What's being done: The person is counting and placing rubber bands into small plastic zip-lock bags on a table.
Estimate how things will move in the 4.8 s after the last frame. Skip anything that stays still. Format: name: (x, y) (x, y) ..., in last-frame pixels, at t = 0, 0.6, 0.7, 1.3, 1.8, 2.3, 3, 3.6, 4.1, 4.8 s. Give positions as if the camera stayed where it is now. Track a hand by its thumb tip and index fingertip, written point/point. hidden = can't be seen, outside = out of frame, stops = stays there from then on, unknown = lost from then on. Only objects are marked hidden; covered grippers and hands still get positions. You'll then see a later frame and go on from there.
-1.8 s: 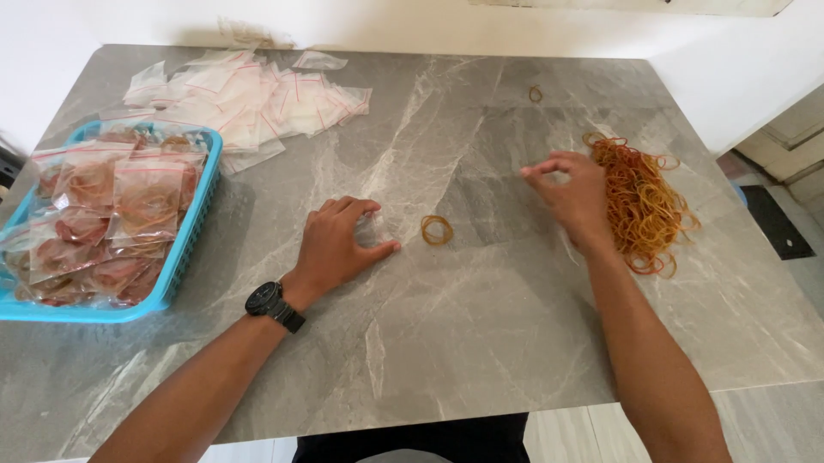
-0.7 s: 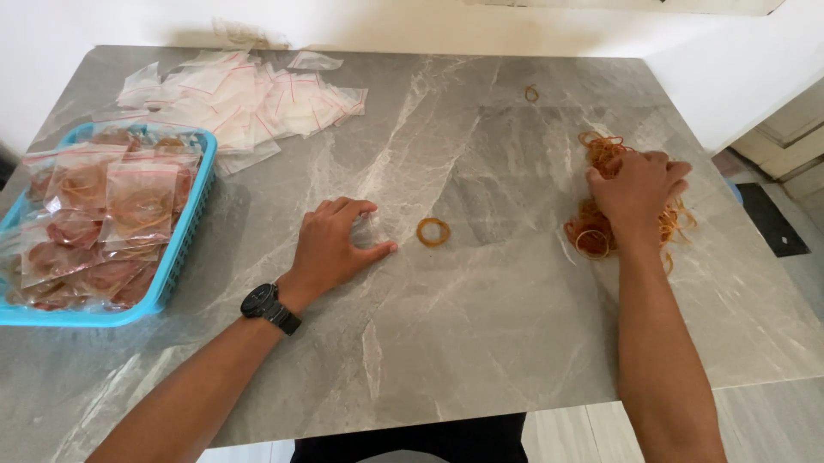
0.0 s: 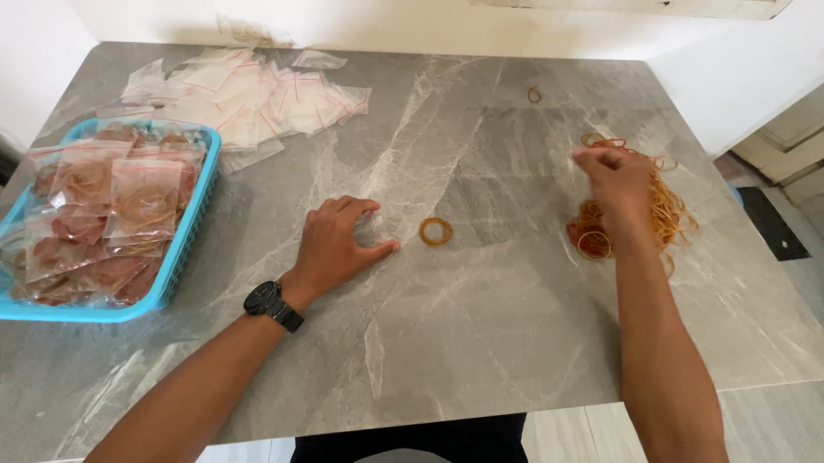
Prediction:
red rubber band: hidden hidden hidden hidden hidden hidden hidden (473, 190) (470, 192) (427, 233)
right hand: (572, 151)/(575, 151) (430, 246)/(428, 240) (429, 247)/(429, 241) (582, 177)/(593, 171) (613, 163)/(607, 167) (568, 159)/(576, 160) (425, 251)/(427, 245) (578, 181)/(582, 181) (468, 210)/(473, 203) (432, 240)/(435, 235)

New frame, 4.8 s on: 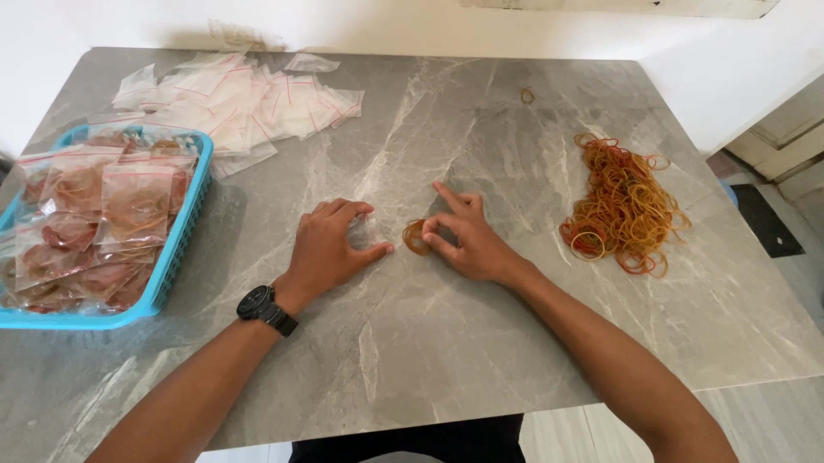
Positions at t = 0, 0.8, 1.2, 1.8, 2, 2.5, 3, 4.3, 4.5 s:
right hand: (425, 242)/(428, 237) (595, 165)/(619, 183) (617, 155)/(625, 185) (418, 253)/(424, 233) (417, 255)/(416, 243) (507, 177)/(514, 174) (637, 188)/(641, 197) (473, 193)/(474, 192) (415, 246)/(422, 235)

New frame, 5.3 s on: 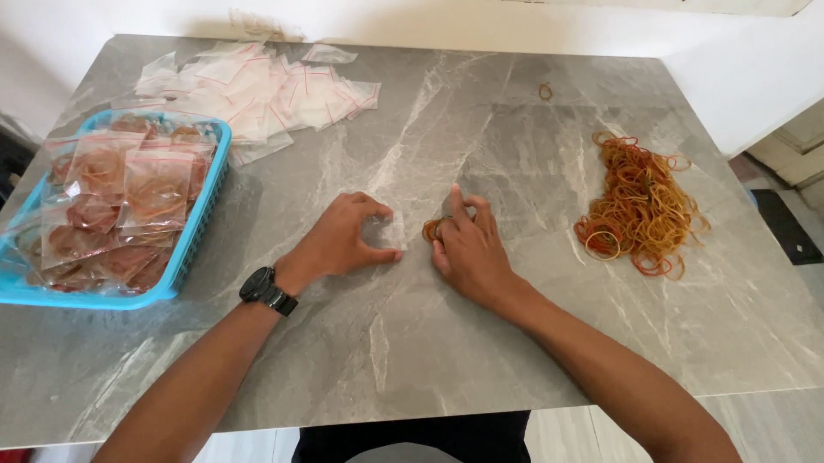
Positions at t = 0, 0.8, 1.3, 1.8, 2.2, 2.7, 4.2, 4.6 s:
small clear zip-lock bag: (384, 233) (400, 247) (404, 252) (401, 244) (402, 250) (405, 250) (399, 243) (405, 245)
small bunch of rubber bands: (434, 231) (419, 245) (411, 247) (412, 239) (406, 249) stops
left hand: (404, 259)/(391, 217) (420, 266)/(416, 229) (428, 268)/(427, 235) (425, 263)/(422, 217) (425, 268)/(423, 229) (423, 276)/(417, 222) (424, 267)/(427, 213) (436, 269)/(431, 211)
right hand: (438, 246)/(447, 240) (422, 234)/(423, 201) (413, 239)/(415, 199) (449, 223)/(428, 230) (426, 254)/(409, 256) (443, 246)/(443, 240) (438, 278)/(416, 246) (426, 288)/(410, 254)

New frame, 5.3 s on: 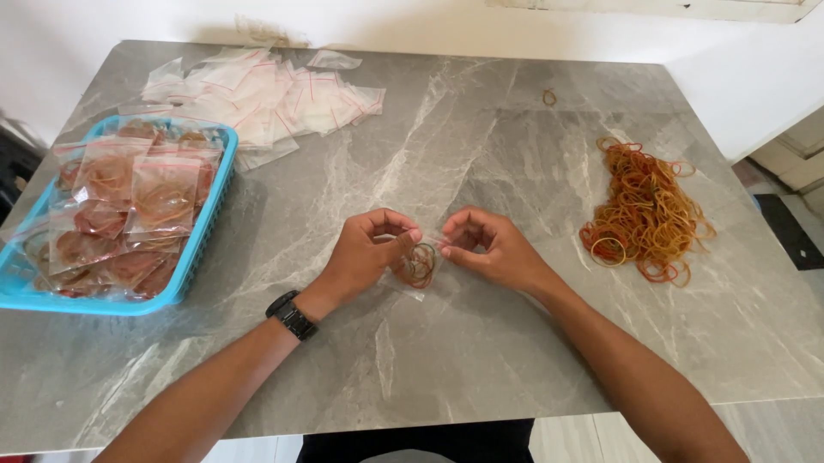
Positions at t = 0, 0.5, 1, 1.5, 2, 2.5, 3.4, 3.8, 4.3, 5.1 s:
small clear zip-lock bag: (415, 265) (416, 263) (423, 274) (433, 268) (420, 268) (416, 266) (191, 242) (94, 231) stops
small bunch of rubber bands: (415, 264) (417, 266) (423, 279) (433, 271) (420, 272) (413, 270) (191, 243) (98, 231) stops
small clear zip-lock bag: hidden hidden hidden hidden hidden hidden hidden hidden (248, 162) (431, 256)
left hand: (420, 235)/(416, 224) (419, 242)/(420, 232) (428, 249)/(427, 242) (424, 245)/(424, 238) (422, 244)/(420, 236) (418, 234)/(418, 236) (179, 176)/(106, 159) (291, 141)/(285, 124) (295, 134)/(291, 142) (457, 290)/(441, 205)
right hand: (443, 256)/(442, 233) (443, 247)/(439, 219) (435, 251)/(433, 248) (442, 242)/(440, 243) (442, 250)/(445, 244) (436, 252)/(439, 250) (445, 226)/(448, 249) (447, 223)/(444, 244) (445, 226)/(445, 247) (441, 242)/(443, 246)

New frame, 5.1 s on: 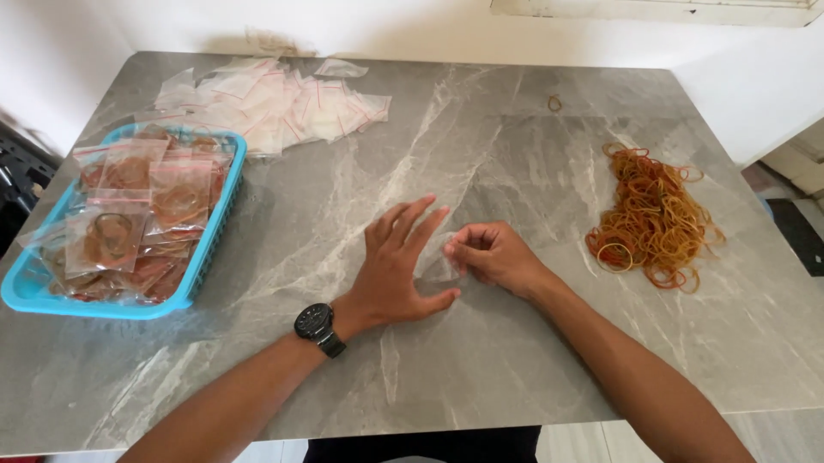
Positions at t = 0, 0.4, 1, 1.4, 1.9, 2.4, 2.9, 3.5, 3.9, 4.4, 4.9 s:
small clear zip-lock bag: (436, 261) (434, 268) (437, 266) (437, 256) (429, 255) (436, 254) (429, 257) (429, 250) stops
dark green rubber band: hidden hidden hidden hidden hidden hidden hidden hidden (693, 183) (696, 164) (562, 201)
left hand: (462, 295)/(446, 210) (461, 295)/(448, 242) (464, 290)/(446, 237) (462, 276)/(439, 233) (449, 263)/(429, 231) (454, 271)/(431, 226) (454, 270)/(438, 227) (447, 261)/(432, 225) (447, 261)/(430, 225) stops
right hand: (446, 247)/(448, 251) (444, 264)/(446, 261) (443, 258)/(442, 256) (457, 238)/(456, 235) (439, 262)/(444, 252) (439, 256)/(433, 257) (439, 264)/(431, 273) (677, 179)/(696, 205) (709, 174)/(741, 201) (719, 140)/(707, 166) (522, 194)/(523, 195)

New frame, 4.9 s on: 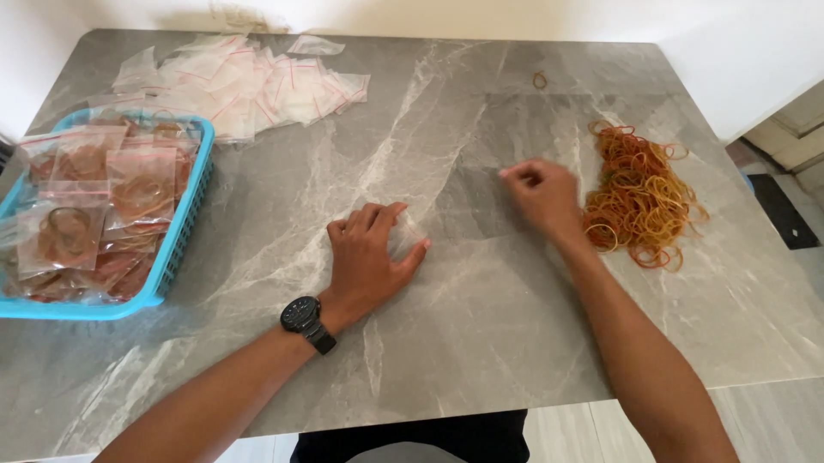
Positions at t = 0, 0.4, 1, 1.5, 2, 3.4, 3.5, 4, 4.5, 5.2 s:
dark green rubber band: (551, 181) (441, 215) stops
right hand: (505, 176)/(506, 177) (438, 233)/(433, 214) (654, 166)/(644, 172) (686, 144)/(681, 171) (476, 193)/(479, 194) (578, 142)/(586, 139) (528, 162)/(537, 157) (443, 232)/(434, 224) (504, 182)/(508, 176) (598, 160)/(608, 160)

